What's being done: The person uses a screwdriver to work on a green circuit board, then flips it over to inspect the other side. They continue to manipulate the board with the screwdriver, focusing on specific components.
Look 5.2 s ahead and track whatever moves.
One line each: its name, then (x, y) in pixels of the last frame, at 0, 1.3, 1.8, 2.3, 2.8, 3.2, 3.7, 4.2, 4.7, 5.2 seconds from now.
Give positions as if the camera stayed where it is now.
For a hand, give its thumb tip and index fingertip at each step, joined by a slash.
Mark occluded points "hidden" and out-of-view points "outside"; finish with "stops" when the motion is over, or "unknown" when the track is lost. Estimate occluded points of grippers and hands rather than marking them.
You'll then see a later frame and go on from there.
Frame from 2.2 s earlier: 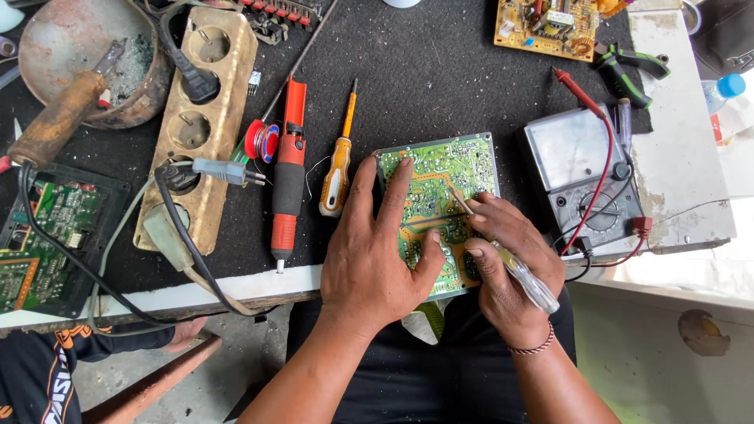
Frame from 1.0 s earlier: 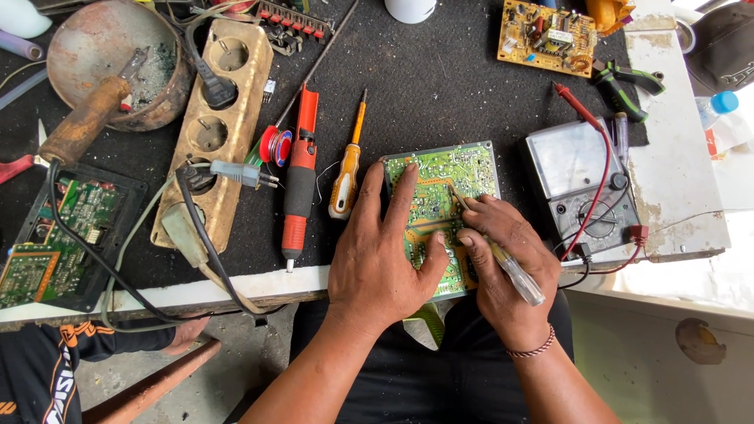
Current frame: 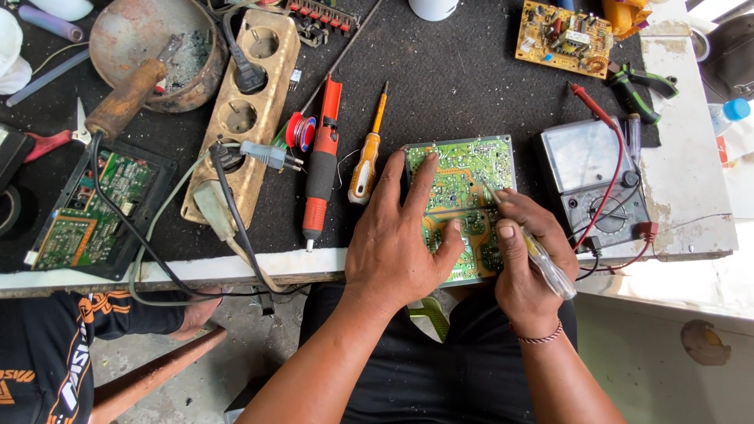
clear-handled tester screwdriver: (533, 247) (538, 241) (534, 218) (531, 222) (525, 219) (525, 221) (526, 217) (527, 218) (536, 221) (527, 242)
right hand: (507, 224)/(503, 210) (508, 224)/(512, 199) (487, 209)/(494, 195) (484, 209)/(485, 204) (481, 210)/(482, 206) (484, 213)/(484, 209) (484, 208)/(485, 202) (484, 207)/(483, 200) (493, 207)/(498, 199) (487, 224)/(493, 219)

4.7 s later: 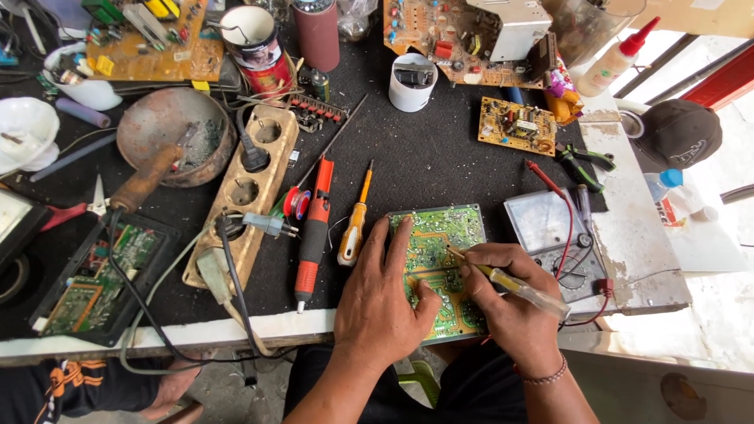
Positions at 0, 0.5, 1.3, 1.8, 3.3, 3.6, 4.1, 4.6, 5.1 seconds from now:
clear-handled tester screwdriver: (504, 279) (499, 299) (492, 306) (485, 312) (489, 312) (491, 316) (485, 311) (487, 314) (498, 320)
right hand: (466, 268)/(470, 260) (462, 283)/(467, 279) (455, 285)/(465, 281) (448, 286)/(459, 285) (452, 283)/(463, 288) (454, 286)/(466, 295) (448, 284)/(459, 287) (448, 291)/(459, 280) (462, 289)/(470, 289)

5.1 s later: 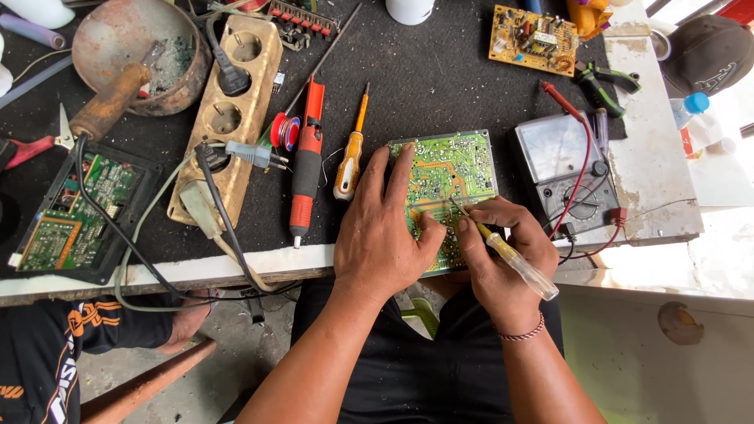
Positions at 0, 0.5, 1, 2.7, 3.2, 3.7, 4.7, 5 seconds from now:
clear-handled tester screwdriver: (504, 249) (497, 245) (501, 244) hidden hidden (574, 228) (501, 238) (488, 244)

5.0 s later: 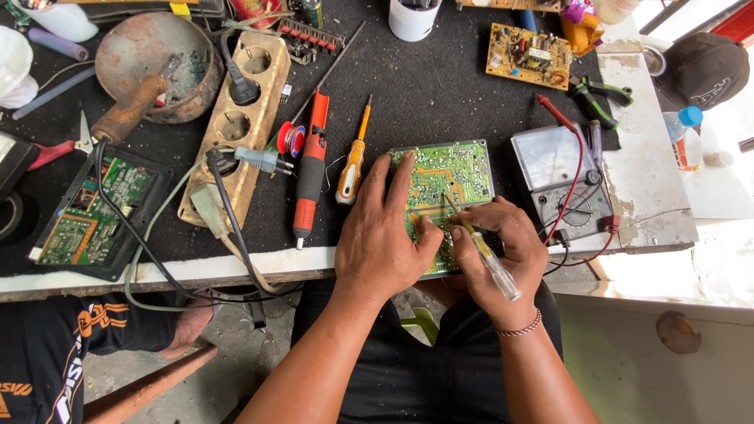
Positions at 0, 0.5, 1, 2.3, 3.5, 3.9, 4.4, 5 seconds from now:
clear-handled tester screwdriver: (483, 247) (480, 253) (484, 251) (497, 249) (476, 241) (479, 244) (477, 241) (499, 242)
right hand: (454, 227)/(462, 222) (451, 234)/(457, 228) (452, 232)/(457, 225) (465, 227)/(471, 222) (447, 222)/(456, 214) (451, 221)/(456, 214) (449, 221)/(458, 211) (467, 224)/(472, 210)

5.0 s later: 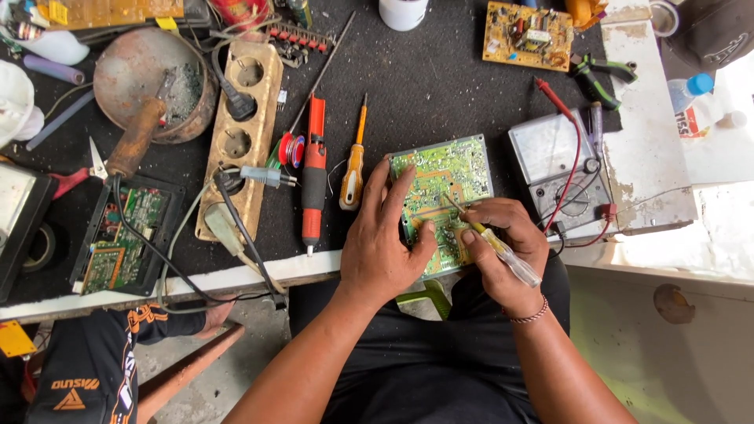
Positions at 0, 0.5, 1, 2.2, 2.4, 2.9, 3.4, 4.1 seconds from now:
clear-handled tester screwdriver: (495, 241) (491, 238) (494, 236) (471, 239) stops
left hand: (426, 222)/(413, 161) (425, 222)/(418, 164) (426, 223)/(418, 165) (417, 214)/(405, 158) (410, 210)/(395, 156) (396, 215)/(403, 164) (406, 226)/(408, 169) (403, 220)/(418, 172)
right hand: (464, 224)/(469, 211) (460, 223)/(466, 211) (465, 219)/(469, 210) (447, 223)/(454, 210) stops

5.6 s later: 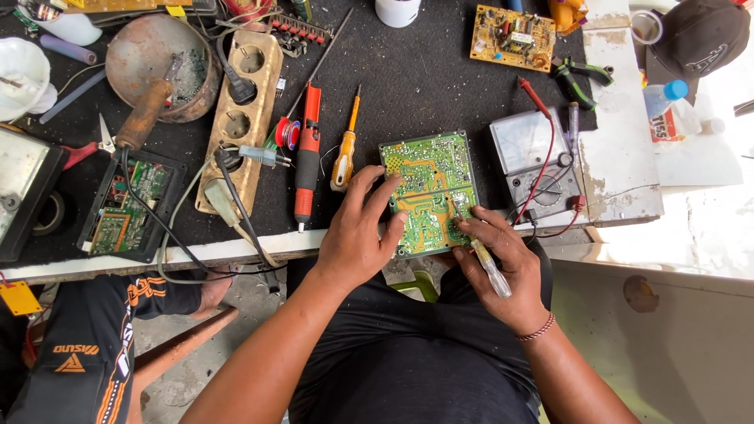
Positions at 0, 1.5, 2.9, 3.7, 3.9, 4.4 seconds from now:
green circuit board with orange traces: (430, 194) (427, 178) (429, 184) stops
clear-handled tester screwdriver: (482, 251) (485, 244) (497, 255) (485, 255) stops
left hand: (403, 216)/(399, 178) (393, 223)/(383, 177) (389, 233)/(389, 177) (386, 233)/(400, 194) stops
right hand: (456, 249)/(461, 228) (461, 245)/(472, 213) (476, 258)/(480, 229) (467, 253)/(470, 232) (463, 250)/(466, 227) (461, 250)/(462, 227)

